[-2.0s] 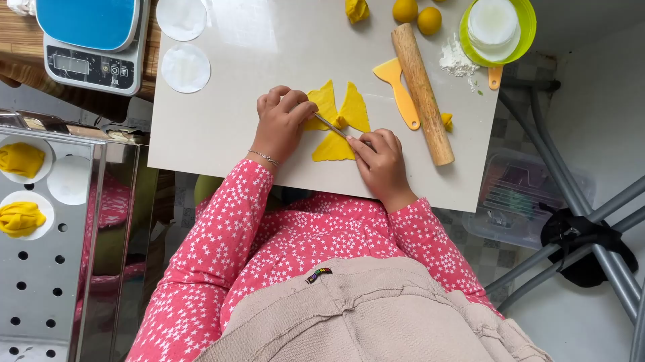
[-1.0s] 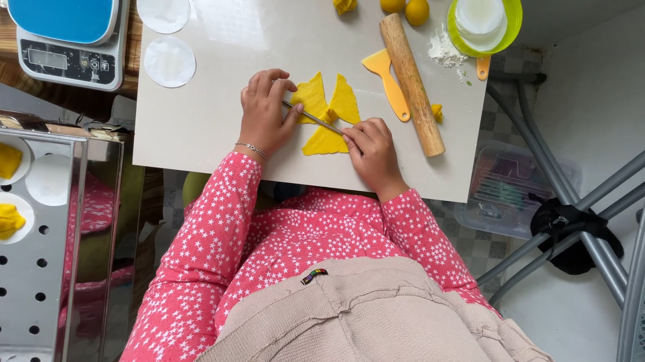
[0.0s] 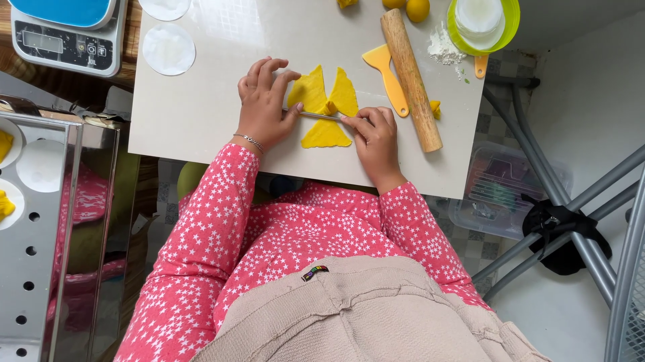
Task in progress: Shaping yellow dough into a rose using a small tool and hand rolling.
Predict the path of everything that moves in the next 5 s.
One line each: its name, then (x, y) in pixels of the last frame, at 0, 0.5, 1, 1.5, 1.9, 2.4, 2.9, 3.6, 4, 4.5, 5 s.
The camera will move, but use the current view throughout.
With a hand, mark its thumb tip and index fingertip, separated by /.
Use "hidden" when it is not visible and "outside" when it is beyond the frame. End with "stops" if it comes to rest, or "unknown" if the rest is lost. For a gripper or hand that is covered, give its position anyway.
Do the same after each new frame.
left hand: (300, 104)/(297, 79) (298, 108)/(297, 80) (313, 106)/(289, 67) (311, 111)/(292, 67) (311, 104)/(286, 66) (308, 110)/(289, 67) (309, 115)/(300, 71) (309, 117)/(303, 73) stops
right hand: (353, 124)/(344, 116) (348, 124)/(344, 118) (347, 125)/(344, 121) (348, 125)/(344, 123) (349, 125)/(343, 123) (348, 126)/(343, 124) (347, 130)/(343, 126) (346, 127)/(342, 126) stops

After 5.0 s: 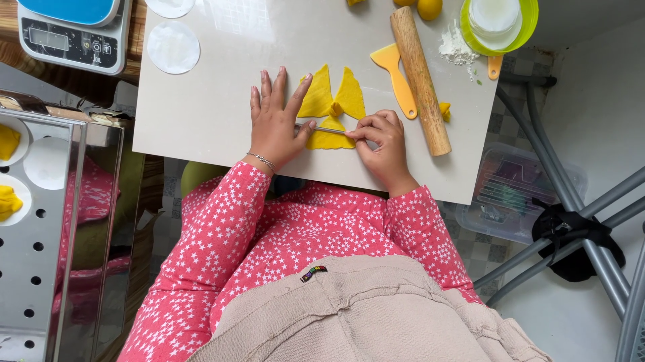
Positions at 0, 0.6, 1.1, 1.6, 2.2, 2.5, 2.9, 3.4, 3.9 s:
left hand: (313, 122)/(309, 79) (312, 123)/(308, 79) (317, 120)/(298, 75) (317, 125)/(303, 72) (315, 128)/(299, 75) (316, 134)/(310, 101) (330, 162)/(326, 129) (326, 163)/(326, 131) (321, 163)/(326, 135)

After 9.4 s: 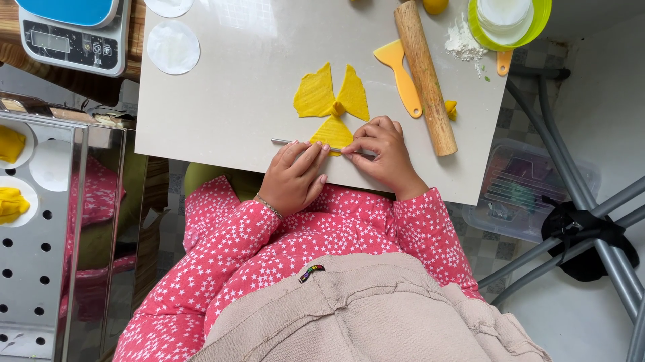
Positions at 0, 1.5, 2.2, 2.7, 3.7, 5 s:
thin metal rod: (324, 148) (323, 152) (323, 154) (322, 156) (326, 147) (356, 120)
left hand: (325, 176)/(328, 150) (322, 179)/(326, 156) (321, 181)/(326, 158) (319, 182)/(324, 161) (312, 184)/(317, 162) (339, 107)/(334, 81)
right hand: (346, 152)/(346, 150) (351, 158)/(349, 158) (353, 161)/(351, 162) (350, 161)/(349, 162) (358, 150)/(357, 153) (372, 138)/(369, 133)

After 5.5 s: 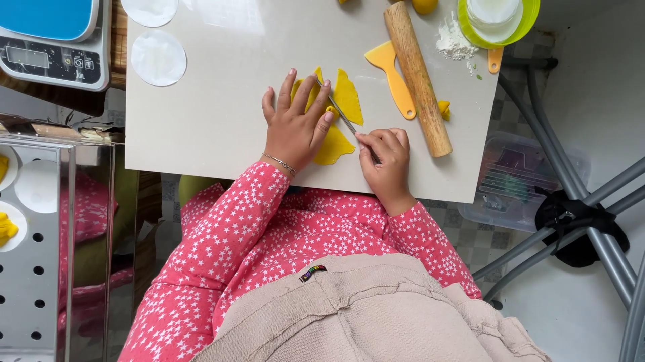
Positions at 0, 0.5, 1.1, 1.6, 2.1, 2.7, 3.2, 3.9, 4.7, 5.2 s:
left hand: (330, 115)/(329, 86) (331, 115)/(327, 85) (330, 109)/(330, 81) (331, 109)/(333, 80) (332, 113)/(334, 80) (334, 109)/(341, 80) (339, 108)/(345, 79) (339, 114)/(343, 84) (338, 103)/(350, 80) (338, 106)/(346, 83)

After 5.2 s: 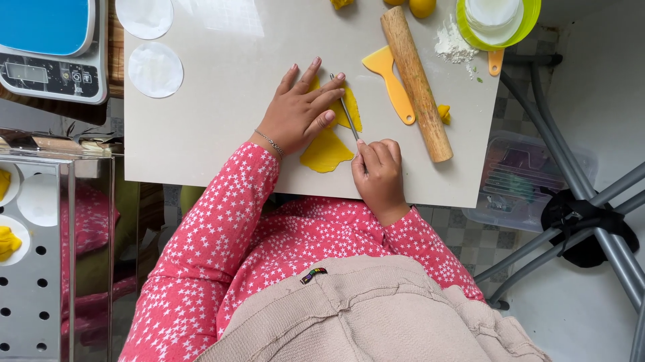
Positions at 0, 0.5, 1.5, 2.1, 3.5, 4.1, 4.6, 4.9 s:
thin metal rod: (351, 121) (353, 121) (356, 119) (357, 117) (362, 117) stops
left hand: (334, 114)/(342, 89) (333, 116)/(346, 89) (342, 113)/(354, 88) (341, 115)/(347, 85) (347, 107)/(357, 84) (341, 106)/(354, 85) (345, 99)/(359, 81) (349, 96)/(360, 82)
right hand: (360, 150)/(357, 144) (363, 149)/(360, 145) (368, 148)/(365, 143) (368, 149)/(363, 136) (374, 146)/(369, 133) (374, 146)/(372, 133) stops

